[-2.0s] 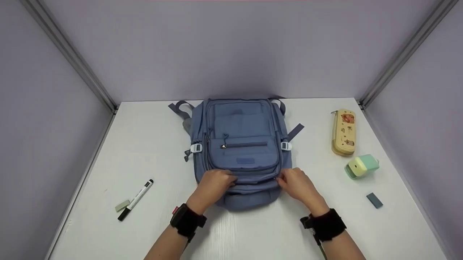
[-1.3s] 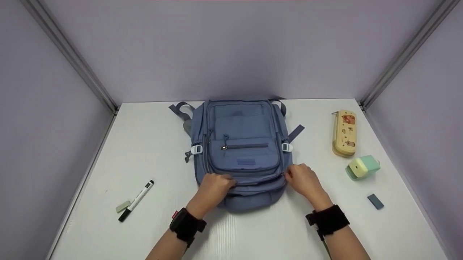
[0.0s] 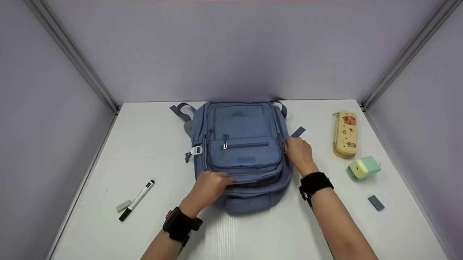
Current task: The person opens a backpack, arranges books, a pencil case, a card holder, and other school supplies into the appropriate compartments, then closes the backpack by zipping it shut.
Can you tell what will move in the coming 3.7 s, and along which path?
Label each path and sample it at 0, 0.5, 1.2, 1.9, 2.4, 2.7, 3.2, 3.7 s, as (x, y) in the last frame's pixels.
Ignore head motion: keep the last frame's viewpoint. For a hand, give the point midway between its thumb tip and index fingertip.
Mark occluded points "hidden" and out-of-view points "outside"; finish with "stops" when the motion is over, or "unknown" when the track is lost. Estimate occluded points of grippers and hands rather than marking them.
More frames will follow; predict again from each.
blue backpack: (242, 156) (241, 156) (241, 157) (242, 157) (243, 159) (246, 163) stops
left hand: (231, 181) (231, 180) (232, 173) (231, 167) (228, 164) (228, 162) (224, 145) (221, 123)
right hand: (287, 144) (286, 135) (246, 161) (253, 160) (257, 159) (262, 155) (263, 150) (331, 150)

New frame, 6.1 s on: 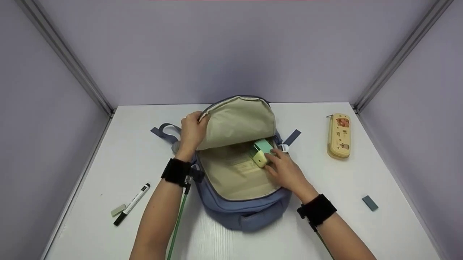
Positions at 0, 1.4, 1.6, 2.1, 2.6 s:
green and yellow pencil sharpener: (263, 153) (253, 142) stops
right hand: (264, 161) (255, 153) (257, 153) (275, 144) (313, 142)

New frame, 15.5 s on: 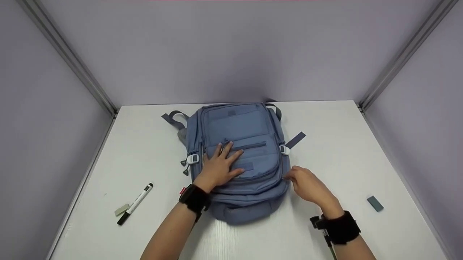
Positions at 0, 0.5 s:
right hand: (286, 179) (277, 188)

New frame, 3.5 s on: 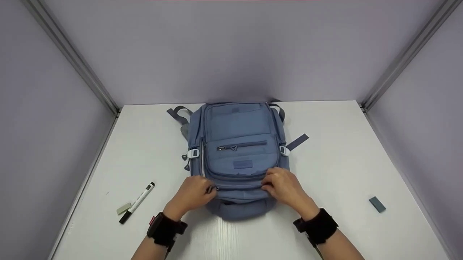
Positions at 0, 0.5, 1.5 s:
left hand: (209, 191) (197, 187) (192, 164)

